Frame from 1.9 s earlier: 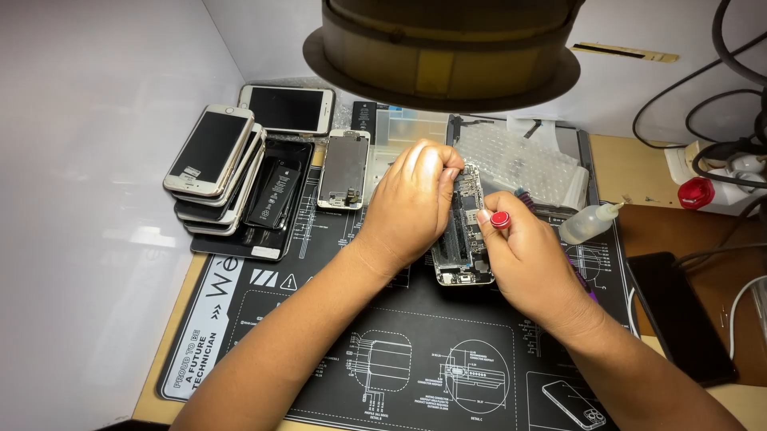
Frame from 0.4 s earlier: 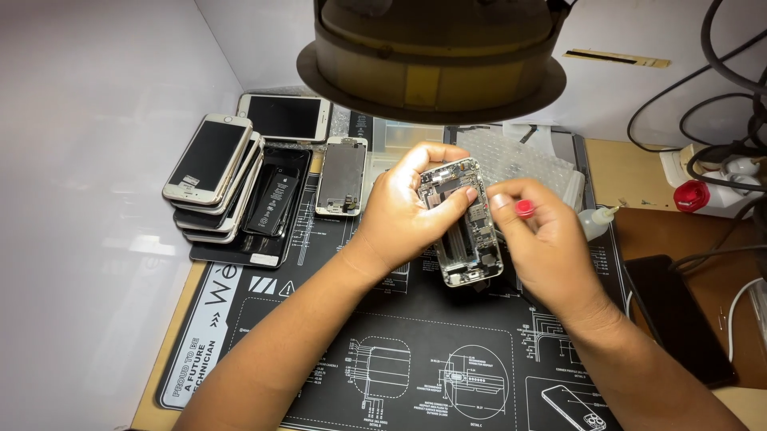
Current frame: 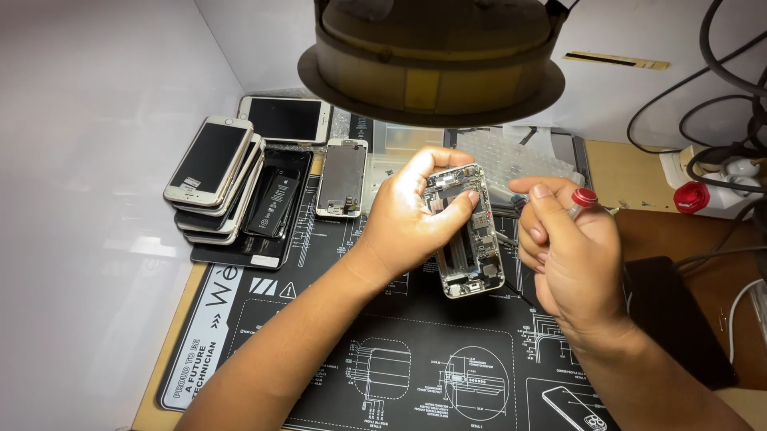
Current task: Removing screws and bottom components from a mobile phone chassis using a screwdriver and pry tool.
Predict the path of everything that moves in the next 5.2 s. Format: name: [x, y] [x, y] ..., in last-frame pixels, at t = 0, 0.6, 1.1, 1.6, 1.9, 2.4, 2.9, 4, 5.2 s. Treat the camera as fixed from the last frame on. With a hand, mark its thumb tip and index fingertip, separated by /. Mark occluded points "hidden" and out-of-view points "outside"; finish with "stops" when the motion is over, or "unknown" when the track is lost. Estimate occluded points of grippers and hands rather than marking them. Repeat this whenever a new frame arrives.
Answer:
red-capped screwdriver: [575, 208] [553, 213] [553, 209] [559, 208] [530, 210] [525, 218] stops
left hand: [468, 198]/[467, 163] [465, 197]/[473, 167] [464, 196]/[467, 169] [469, 184]/[472, 167] [472, 180]/[474, 165] [475, 180]/[481, 172] [464, 176]/[472, 174] [473, 180]/[480, 173] [468, 179]/[466, 178]
right hand: [537, 189]/[513, 184] [507, 200]/[483, 186] [509, 199]/[484, 187] [515, 195]/[498, 182] [493, 202]/[488, 196] [493, 204]/[485, 217] [493, 207]/[484, 222] [493, 203]/[485, 219] [493, 200]/[484, 214]

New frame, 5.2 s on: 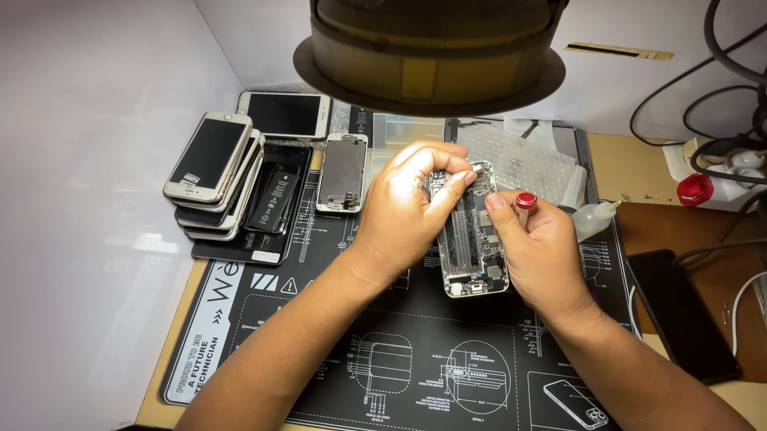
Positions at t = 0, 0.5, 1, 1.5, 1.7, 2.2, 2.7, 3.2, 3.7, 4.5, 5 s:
open phone chassis: [470, 231] [472, 229] [471, 231] [474, 230] [471, 232] [467, 232] [461, 236] [449, 308] [445, 309] [432, 306] [432, 306]
red-capped screwdriver: [524, 212] [527, 209] [524, 212] [527, 211] [525, 210] [524, 209] [514, 214] [463, 270] [455, 271] [471, 219] [485, 211]
left hand: [468, 173]/[466, 172] [346, 205]/[339, 214] [347, 229]/[350, 233] [351, 230]/[358, 233] [336, 203]/[341, 192] [460, 209]/[454, 186] [446, 222]/[429, 211] [400, 285]/[389, 281] [399, 279]/[395, 278] [374, 278]/[376, 274] [387, 271]/[387, 265]
right hand: [494, 195]/[484, 209] [498, 193]/[489, 209] [497, 194]/[488, 210] [500, 195]/[490, 210] [496, 196]/[490, 211] [496, 199]/[490, 216] [479, 208]/[472, 204] [449, 284]/[439, 282] [438, 283]/[433, 279] [466, 214]/[455, 233] [472, 218]/[478, 180]

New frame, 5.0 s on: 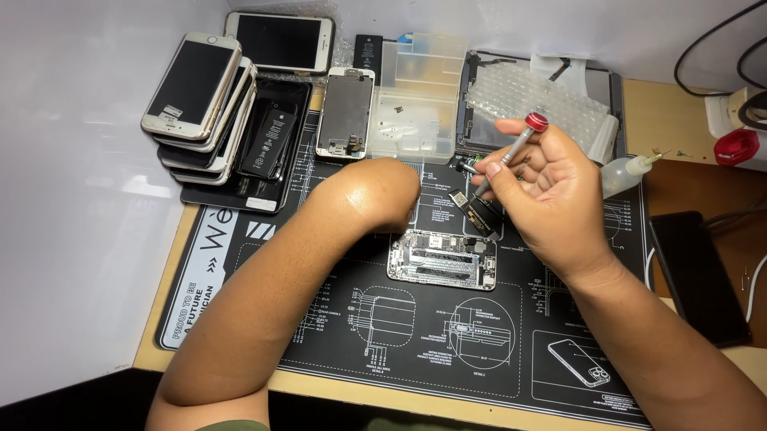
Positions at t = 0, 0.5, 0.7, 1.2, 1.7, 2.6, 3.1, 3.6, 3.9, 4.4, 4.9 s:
red-capped screwdriver: [508, 157] [477, 196] [480, 199] [431, 245] [462, 199] [500, 195] [513, 204] [526, 213] stops
green-capped screwdriver: [479, 172] [479, 172] [479, 172] [479, 172] [479, 172] [479, 172] [476, 175] [478, 157] [416, 213] [383, 265] [371, 265]
left hand: [391, 222]/[391, 216] [402, 221]/[400, 216] [406, 218]/[404, 215] [376, 235]/[388, 225] [382, 236]/[394, 227] [379, 237]/[389, 229] [379, 239]/[386, 211] [378, 237]/[385, 209] [381, 238]/[384, 210] [389, 240]/[395, 233] [390, 241]/[396, 232]
right hand: [491, 164]/[501, 120] [460, 208]/[489, 166] [461, 210]/[496, 168] [425, 252]/[449, 221] [459, 201]/[471, 167] [520, 178]/[514, 178] [501, 176]/[501, 172] [503, 160]/[507, 155] [491, 178]/[505, 154] [417, 252]/[436, 230] [416, 250]/[425, 230]

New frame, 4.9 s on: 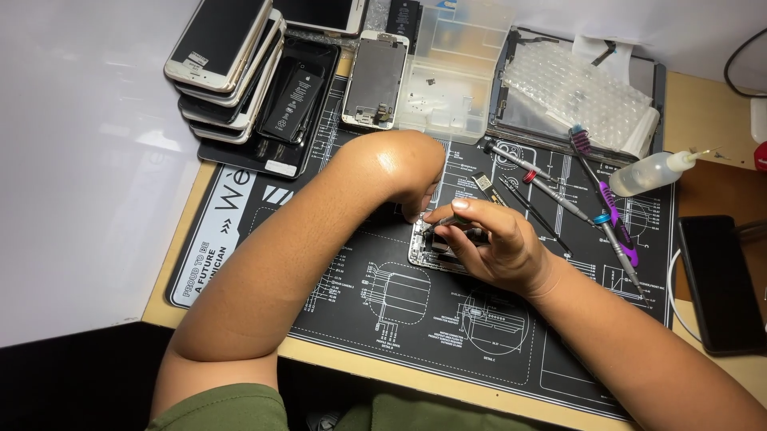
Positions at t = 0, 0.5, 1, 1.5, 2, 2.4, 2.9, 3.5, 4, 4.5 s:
green-capped screwdriver: [448, 223] [443, 223] [445, 223] [451, 219] [448, 219] [448, 222] [449, 217] [460, 208] [507, 175] [535, 164]
left hand: [409, 220]/[416, 211] [410, 218]/[417, 209] [408, 220]/[415, 211] [409, 221]/[414, 212] [406, 222]/[416, 213] [405, 225]/[415, 213] [407, 224]/[417, 212] [405, 221]/[415, 209] [430, 224]/[432, 213] [419, 143]/[398, 157]
right hand: [441, 230]/[455, 208] [433, 231]/[448, 208] [430, 236]/[442, 207] [440, 230]/[448, 201] [436, 230]/[445, 202] [430, 235]/[444, 204] [439, 230]/[451, 196] [448, 224]/[474, 175] [478, 192]/[539, 138] [493, 182]/[568, 136]

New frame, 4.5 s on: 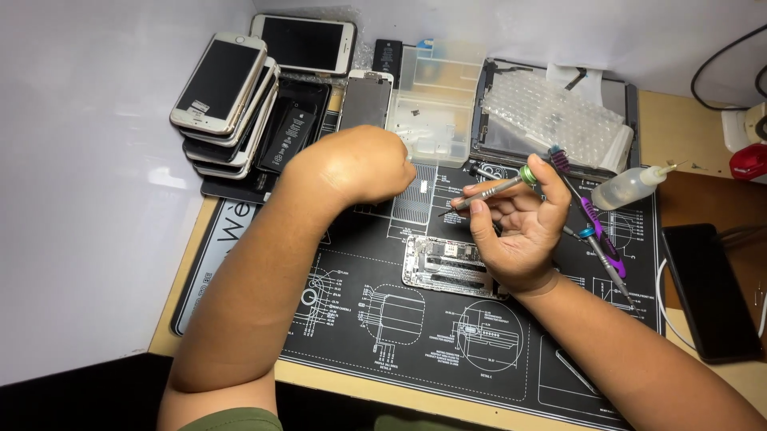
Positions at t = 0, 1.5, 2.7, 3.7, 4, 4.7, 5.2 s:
green-capped screwdriver: [493, 190] [477, 197] [511, 183] [498, 163] [494, 204] [509, 208] [509, 208]
left hand: [403, 170]/[386, 183] [341, 187]/[356, 183] [420, 136]/[419, 139] [404, 143]/[414, 144] [402, 185]/[406, 193] [395, 218]/[393, 219] [399, 231]/[404, 241]
right hand: [474, 203]/[538, 158] [467, 209]/[522, 162] [488, 192]/[557, 155] [499, 181]/[496, 153] [510, 219]/[505, 204] [533, 209]/[530, 201] [538, 201]/[544, 207]

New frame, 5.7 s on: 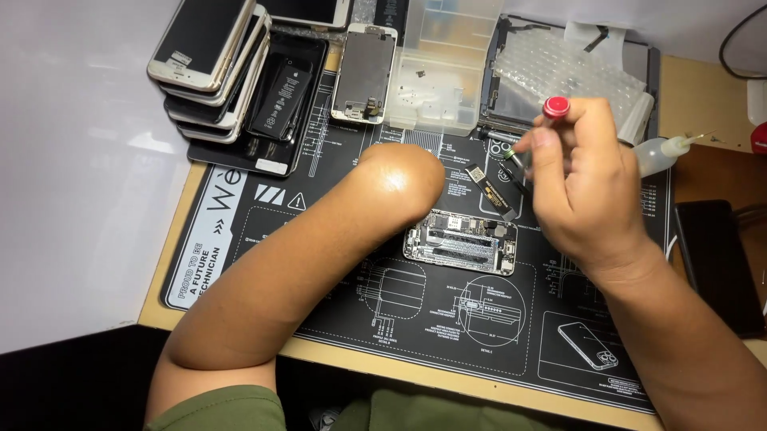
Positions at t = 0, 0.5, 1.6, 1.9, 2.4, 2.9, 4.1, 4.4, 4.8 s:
red-capped screwdriver: [548, 120] [476, 181] [447, 217] [443, 220] [426, 232] [428, 233] [441, 214] [472, 196] [486, 185]
left hand: [402, 206]/[411, 205] [398, 217]/[401, 219] [399, 226]/[398, 207] [400, 223]/[403, 199] [393, 223]/[390, 210] [386, 184]/[381, 185] [386, 212]/[401, 203] [403, 226]/[416, 214] [424, 222]/[422, 214]
right hand: [545, 134]/[544, 120] [468, 197]/[496, 148] [440, 228]/[456, 198] [433, 229]/[446, 204] [426, 237]/[419, 220] [422, 244]/[422, 220] [434, 230]/[453, 181] [457, 217]/[511, 159] [461, 206]/[525, 149]

